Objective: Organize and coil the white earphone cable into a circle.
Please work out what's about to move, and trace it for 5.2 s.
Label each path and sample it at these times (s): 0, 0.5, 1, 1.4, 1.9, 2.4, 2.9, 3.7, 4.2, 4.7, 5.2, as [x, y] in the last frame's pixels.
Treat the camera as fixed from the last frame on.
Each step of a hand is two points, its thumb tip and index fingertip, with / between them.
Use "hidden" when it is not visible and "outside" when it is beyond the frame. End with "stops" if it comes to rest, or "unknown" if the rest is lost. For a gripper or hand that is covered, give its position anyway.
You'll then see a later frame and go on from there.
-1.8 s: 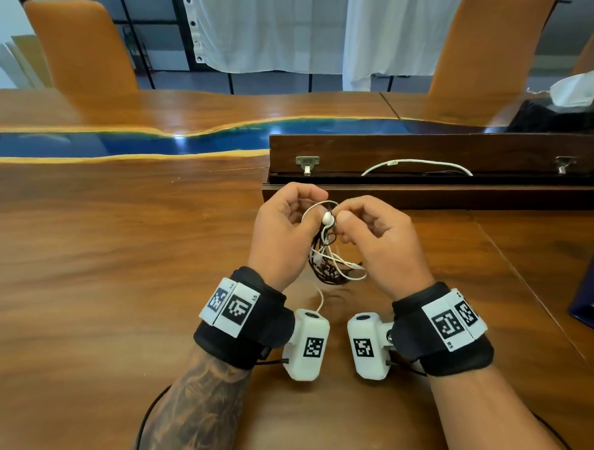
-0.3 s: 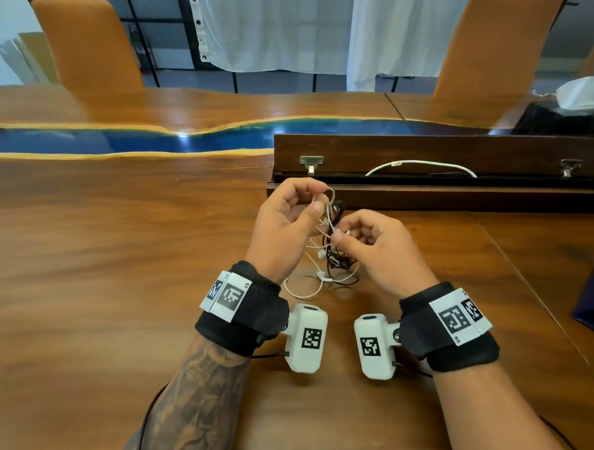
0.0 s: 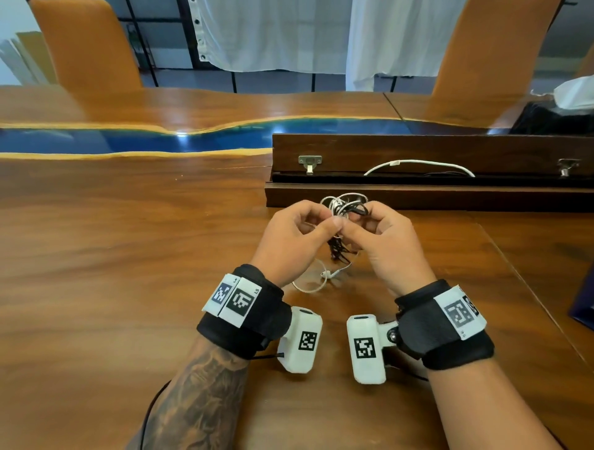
white wired earphones: [338, 210] [342, 207] [342, 206] [337, 220] [336, 230] [320, 217] [317, 209] [324, 229] [322, 242] [332, 244] [322, 210]
black wired earphones: [339, 237] [333, 242] [312, 235] [307, 252] [327, 268] [332, 259] [308, 252] [308, 231] [340, 248] [346, 264] [324, 230]
left hand: [336, 219]/[334, 218] [308, 209]/[308, 220] [291, 195]/[297, 205] [298, 197]/[301, 211] [315, 193]/[318, 194] [304, 191]/[312, 198] [301, 207]/[303, 199] [301, 193]/[295, 205] [328, 218]/[330, 209] [334, 220]/[341, 216] [284, 194]/[291, 196]
right hand: [339, 221]/[341, 215] [369, 202]/[367, 203] [376, 200]/[371, 198] [364, 202]/[360, 208] [359, 199]/[354, 209] [350, 226]/[349, 207] [370, 200]/[366, 198] [378, 187]/[360, 236] [330, 222]/[333, 204] [349, 223]/[346, 212] [366, 204]/[375, 211]

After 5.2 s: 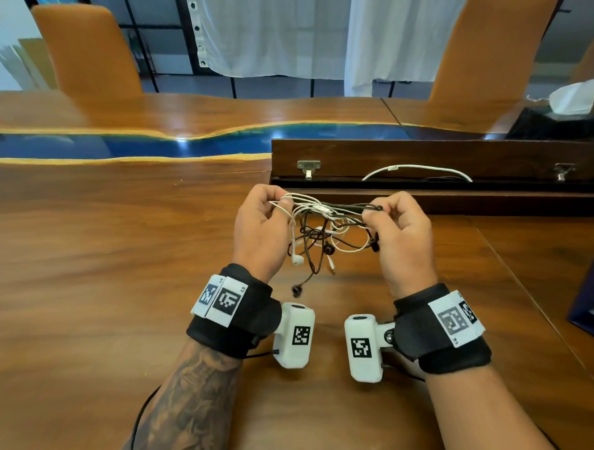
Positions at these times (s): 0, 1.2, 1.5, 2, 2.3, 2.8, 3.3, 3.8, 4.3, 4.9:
white wired earphones: [320, 215] [331, 219] [314, 227] [318, 222] [319, 237] [337, 229] [337, 229] [321, 222] [306, 210] [343, 237]
black wired earphones: [323, 236] [336, 253] [297, 239] [293, 229] [303, 236] [330, 231] [331, 225] [314, 222] [284, 203] [331, 246]
left hand: [283, 199]/[290, 202] [339, 229]/[339, 218] [278, 205]/[284, 202] [258, 198]/[271, 196] [279, 196]/[289, 193] [322, 201]/[308, 224] [310, 208]/[324, 220] [300, 201]/[312, 214] [260, 190]/[275, 195] [322, 221]/[327, 210]
right hand: [364, 210]/[373, 216] [343, 223]/[338, 215] [393, 200]/[385, 201] [376, 202]/[372, 203] [354, 212]/[357, 195] [335, 223]/[344, 227] [346, 216]/[362, 219] [330, 229]/[340, 224] [370, 205]/[358, 195] [362, 206]/[359, 203]

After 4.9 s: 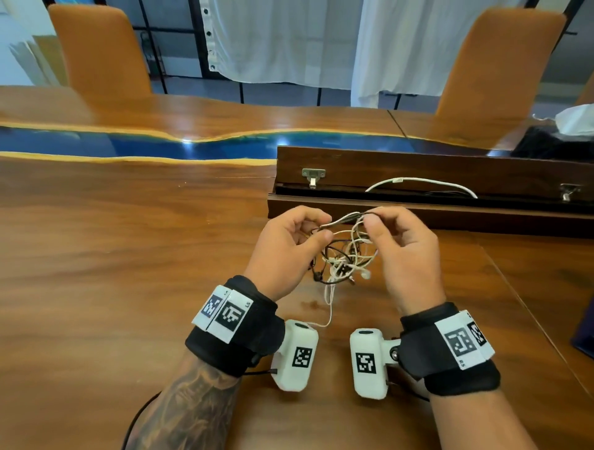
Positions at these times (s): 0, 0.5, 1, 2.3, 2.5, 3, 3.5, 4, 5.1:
white wired earphones: [347, 249] [363, 244] [341, 263] [325, 234] [324, 246] [312, 234] [315, 217] [316, 207] [338, 266]
black wired earphones: [334, 258] [346, 248] [341, 276] [331, 284] [336, 288] [349, 270] [333, 266] [303, 265] [291, 280]
left hand: [326, 232]/[331, 220] [278, 221]/[287, 227] [337, 253]/[334, 241] [293, 200]/[304, 201] [306, 205]/[311, 208] [298, 225]/[305, 223] [289, 215]/[286, 208] [253, 198]/[260, 195] [316, 231]/[320, 219]
right hand: [368, 219]/[364, 216] [427, 206]/[422, 207] [360, 220]/[346, 206] [328, 248]/[326, 229] [338, 241]/[330, 238] [398, 215]/[385, 212] [410, 211]/[399, 216] [426, 213]/[439, 199] [332, 242]/[336, 219]

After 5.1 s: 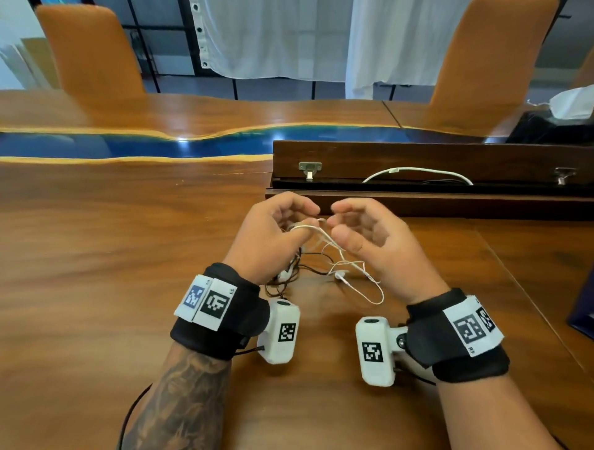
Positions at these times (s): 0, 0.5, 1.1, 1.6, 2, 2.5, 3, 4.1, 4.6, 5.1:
white wired earphones: [336, 255] [354, 250] [358, 254] [351, 243] [355, 252] [344, 226] [363, 222] [349, 234] [360, 239] [366, 233]
black wired earphones: [291, 271] [315, 278] [323, 278] [328, 278] [326, 275] [305, 249] [296, 232] [320, 271] [325, 259] [304, 246]
left hand: [313, 222]/[317, 210] [320, 231]/[318, 229] [284, 202]/[293, 202] [299, 210]/[302, 199] [322, 237]/[329, 233] [297, 206]/[311, 208] [282, 194]/[279, 211] [312, 207]/[322, 209] [316, 213]/[319, 197] [283, 194]/[293, 199]
right hand: [328, 232]/[332, 209] [366, 211]/[355, 203] [379, 211]/[378, 205] [340, 239]/[337, 249] [352, 220]/[344, 236] [344, 233]/[336, 225] [366, 221]/[365, 221] [342, 229]/[342, 212] [359, 213]/[358, 207] [364, 218]/[360, 217]

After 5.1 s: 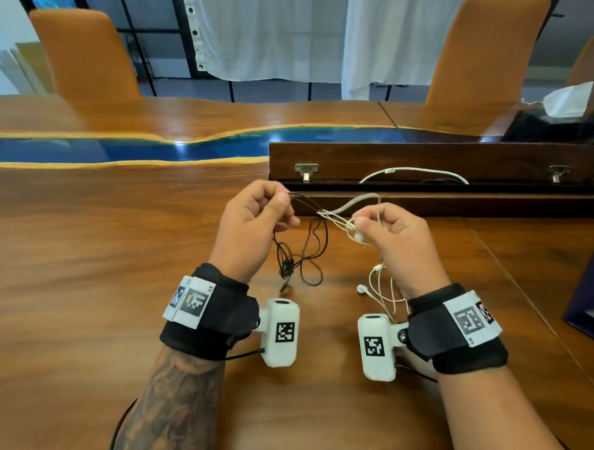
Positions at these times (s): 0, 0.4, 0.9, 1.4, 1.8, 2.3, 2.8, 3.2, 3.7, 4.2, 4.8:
white wired earphones: [362, 234] [357, 243] [349, 238] [356, 245] [356, 240] [355, 272] [340, 263] [347, 259] [334, 234] [337, 255] [365, 236]
black wired earphones: [299, 249] [283, 215] [291, 253] [326, 277] stops
left hand: [278, 196]/[289, 201] [199, 174]/[211, 170] [268, 188]/[272, 205] [329, 226]/[328, 211] [298, 207]/[304, 210] [311, 208]/[316, 202] [229, 180]/[229, 172] [343, 254]/[339, 247] [285, 182]/[297, 189] [311, 199]/[326, 206] [275, 183]/[274, 176]
right hand: [360, 219]/[355, 218] [370, 232]/[367, 239] [361, 212]/[351, 216] [356, 212]/[352, 211] [369, 221]/[363, 207] [347, 220]/[339, 220] [349, 242]/[343, 243] [350, 218]/[341, 212] [341, 229]/[334, 230] [332, 226]/[327, 218] [348, 223]/[352, 221]

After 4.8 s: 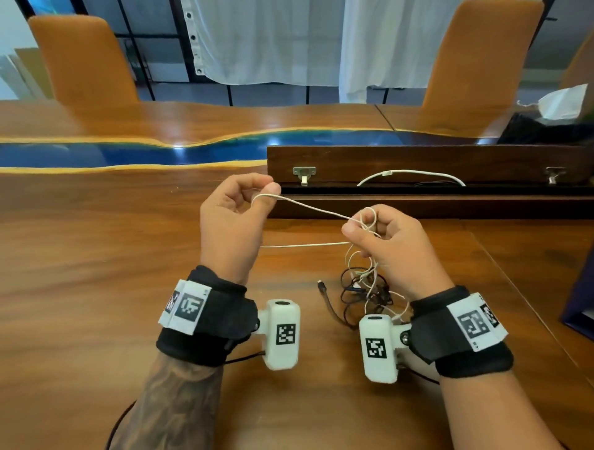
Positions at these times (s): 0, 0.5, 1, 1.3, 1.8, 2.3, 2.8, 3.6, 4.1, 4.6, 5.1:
white wired earphones: [362, 239] [358, 236] [338, 227] [328, 249] [326, 243] [337, 244] [323, 231] [338, 251] [322, 234] [327, 265] [337, 252]
left hand: [272, 187]/[271, 180] [257, 175]/[257, 188] [220, 178]/[224, 188] [236, 181]/[236, 184] [266, 176]/[278, 185] [324, 216]/[320, 224] [305, 211]/[318, 219] [310, 229]/[308, 246] [286, 220]/[290, 198] [319, 216]/[324, 217] [272, 206]/[276, 203]
right hand: [346, 226]/[349, 224] [372, 212]/[360, 205] [397, 208]/[385, 208] [368, 230]/[358, 227] [331, 241]/[327, 246] [346, 222]/[339, 224] [342, 230]/[336, 235] [375, 201]/[350, 180] [422, 184]/[405, 158] [372, 207]/[347, 202] [425, 181]/[418, 171]

